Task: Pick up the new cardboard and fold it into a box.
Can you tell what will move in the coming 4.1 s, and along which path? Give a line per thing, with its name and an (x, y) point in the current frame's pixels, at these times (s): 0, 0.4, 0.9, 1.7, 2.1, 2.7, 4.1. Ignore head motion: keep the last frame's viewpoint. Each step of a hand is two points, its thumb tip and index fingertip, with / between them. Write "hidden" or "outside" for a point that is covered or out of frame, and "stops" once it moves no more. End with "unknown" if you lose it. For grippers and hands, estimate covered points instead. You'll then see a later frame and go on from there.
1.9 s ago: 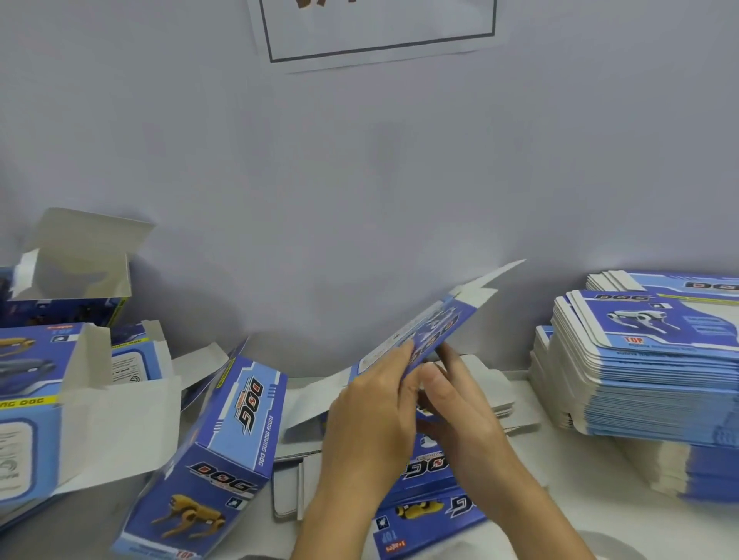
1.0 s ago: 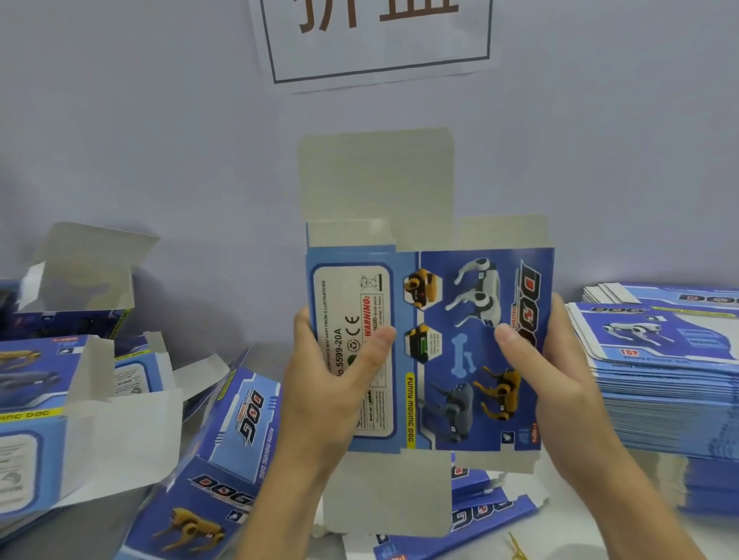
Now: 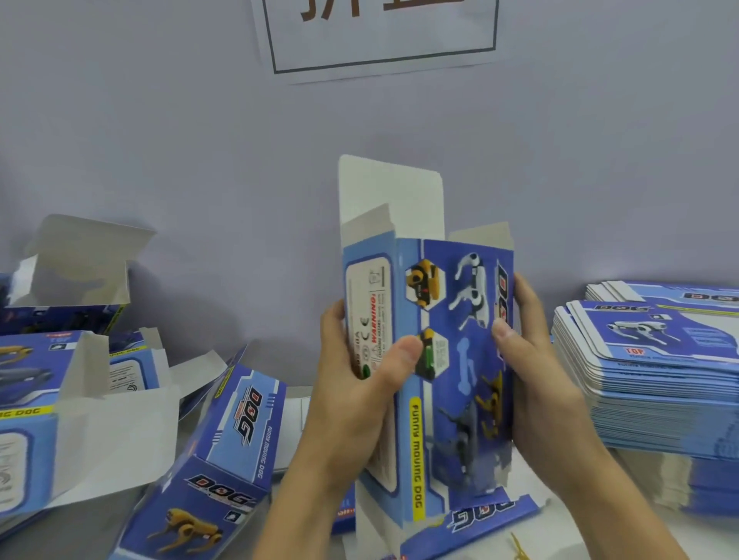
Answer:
blue robot dog toy box: (430, 369) (439, 385) (441, 392) (436, 411) (433, 416) (429, 401) (483, 554)
left hand: (416, 353)/(386, 302) (374, 334)/(364, 298) (404, 316)/(343, 228) (351, 310)/(370, 324) (355, 311)/(358, 258) (318, 288)/(351, 305) (386, 411)/(391, 406)
right hand: (482, 319)/(493, 264) (476, 346)/(477, 278) (450, 359)/(521, 232) (492, 306)/(476, 310) (493, 309)/(470, 250) (537, 316)/(474, 322) (456, 422)/(440, 433)

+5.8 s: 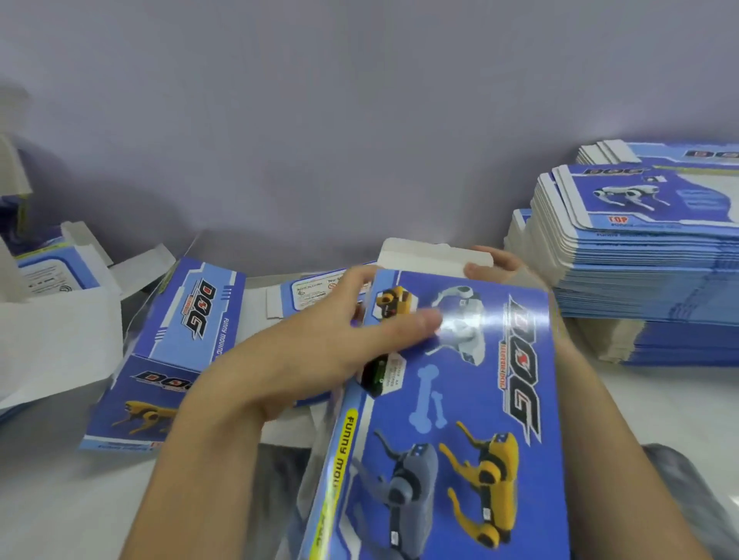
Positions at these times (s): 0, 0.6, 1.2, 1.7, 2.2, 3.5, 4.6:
blue robot dog toy box: (445, 421) (416, 340) (375, 226) (393, 223) (391, 226) (398, 240) (396, 243)

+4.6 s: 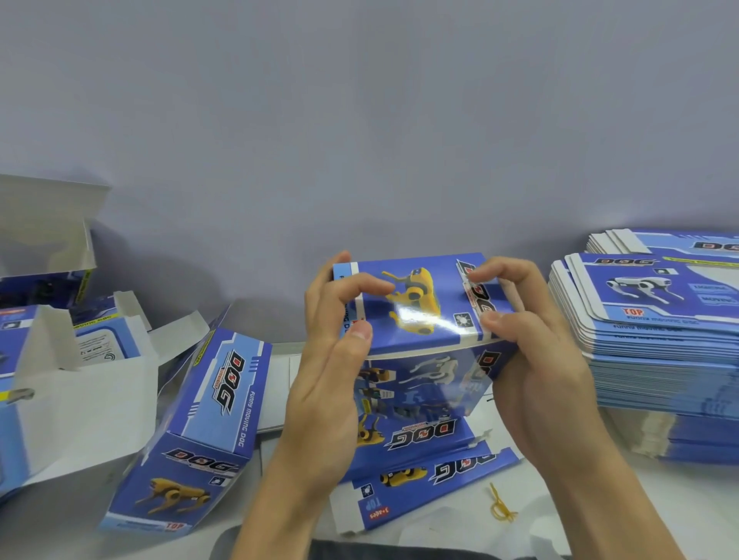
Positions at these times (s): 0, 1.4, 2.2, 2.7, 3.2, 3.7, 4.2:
blue robot dog toy box: (421, 341) (440, 286) (424, 426) (417, 427) (419, 424) stops
left hand: (361, 316)/(390, 292) (361, 314)/(336, 298) (346, 311)/(385, 338) (326, 317)/(356, 327) (382, 322)/(380, 308) (397, 330)/(394, 316) (402, 342)/(389, 328)
right hand: (482, 318)/(471, 287) (478, 297)/(516, 255) (468, 290)/(427, 323) (481, 322)/(449, 323) (453, 333)/(436, 314) (441, 335)/(438, 315) (458, 327)/(437, 316)

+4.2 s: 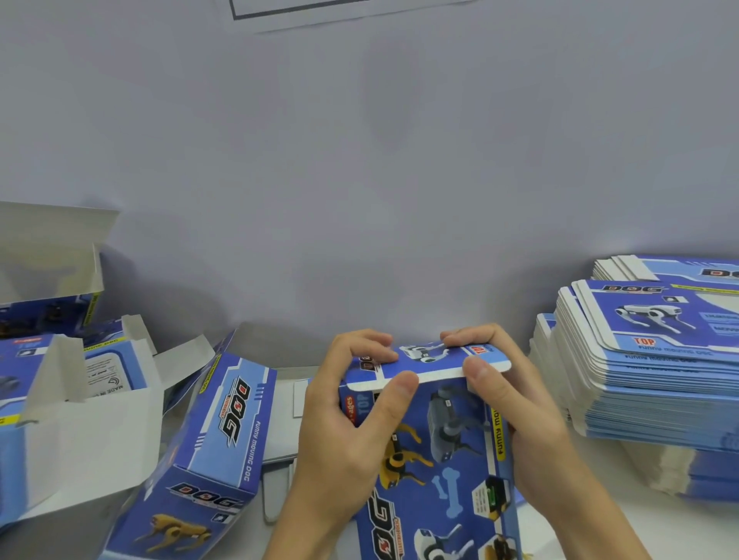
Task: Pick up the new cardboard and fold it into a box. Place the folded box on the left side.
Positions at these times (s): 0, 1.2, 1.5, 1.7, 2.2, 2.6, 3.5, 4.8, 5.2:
blue robot dog toy box: (432, 460) (441, 406) (224, 156) outside hidden hidden hidden hidden hidden
blue robot dog toy box: (383, 441) (383, 441) (383, 441) (383, 441) (389, 423) (377, 308) (414, 354) (483, 342) (417, 377)
left hand: (412, 376)/(398, 359) (309, 428)/(350, 372) (261, 350)/(249, 266) (378, 376)/(343, 317) (419, 488)/(402, 413) (334, 346)/(350, 346) (429, 379)/(347, 293) (394, 372)/(363, 297) (410, 343)/(346, 261)
right hand: (468, 360)/(445, 346) (489, 368)/(458, 344) (436, 400)/(422, 394) (430, 397)/(421, 382) (472, 379)/(458, 374) (487, 372)/(482, 347) (464, 348)/(462, 298) (475, 380)/(475, 308) (462, 385)/(482, 258)

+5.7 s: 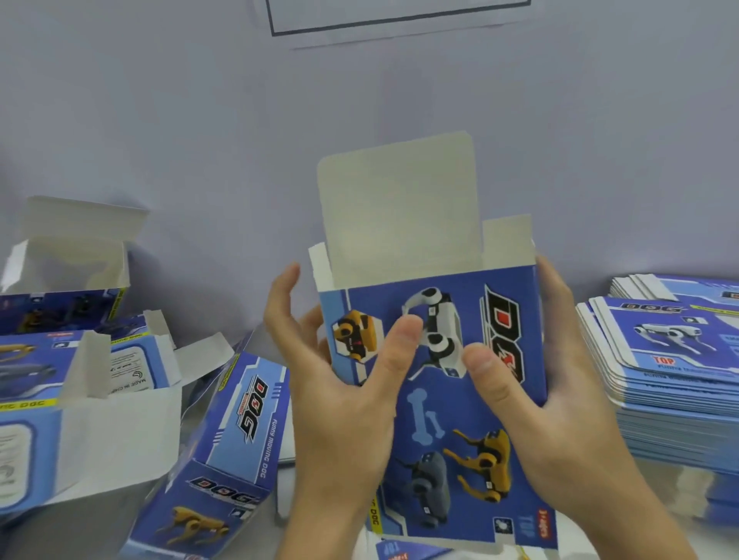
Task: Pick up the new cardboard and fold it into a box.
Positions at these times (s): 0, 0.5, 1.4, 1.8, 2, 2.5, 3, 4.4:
blue robot dog toy box: (439, 393) (429, 393) (451, 411) (461, 411) (460, 403) (454, 400) (450, 401) (463, 417)
left hand: (420, 313)/(314, 256) (417, 319)/(339, 227) (369, 344)/(396, 296) (376, 317)/(383, 299) (405, 326)/(376, 300) (407, 327)/(402, 281) (390, 296)/(387, 279) (449, 373)/(434, 348)
right hand: (479, 356)/(524, 241) (451, 335)/(508, 212) (551, 349)/(521, 248) (532, 302)/(510, 315) (519, 352)/(497, 313) (542, 317)/(495, 277) (553, 288)/(487, 278) (576, 342)/(530, 355)

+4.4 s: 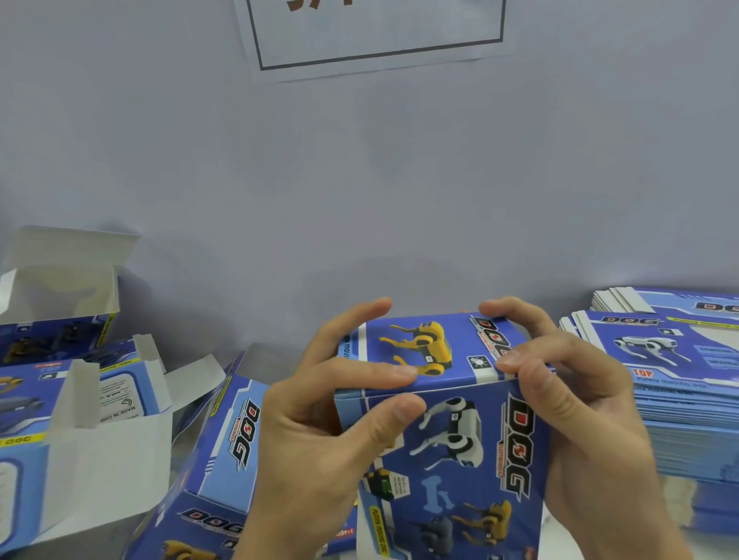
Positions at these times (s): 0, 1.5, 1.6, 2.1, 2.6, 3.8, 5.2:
blue robot dog toy box: (445, 445) (382, 431) (387, 435) (416, 456) (408, 472) (410, 461) (2, 163)
left hand: (430, 402)/(417, 376) (340, 358)/(321, 320) (352, 368)/(327, 325) (394, 379)/(368, 325) (342, 376)/(328, 313) (372, 385)/(370, 358) (359, 389)/(336, 348)
right hand: (544, 371)/(508, 380) (442, 433)/(450, 338) (451, 433)/(450, 342) (443, 390)/(444, 319) (460, 378)/(447, 316) (445, 382)/(433, 363) (445, 415)/(434, 403)

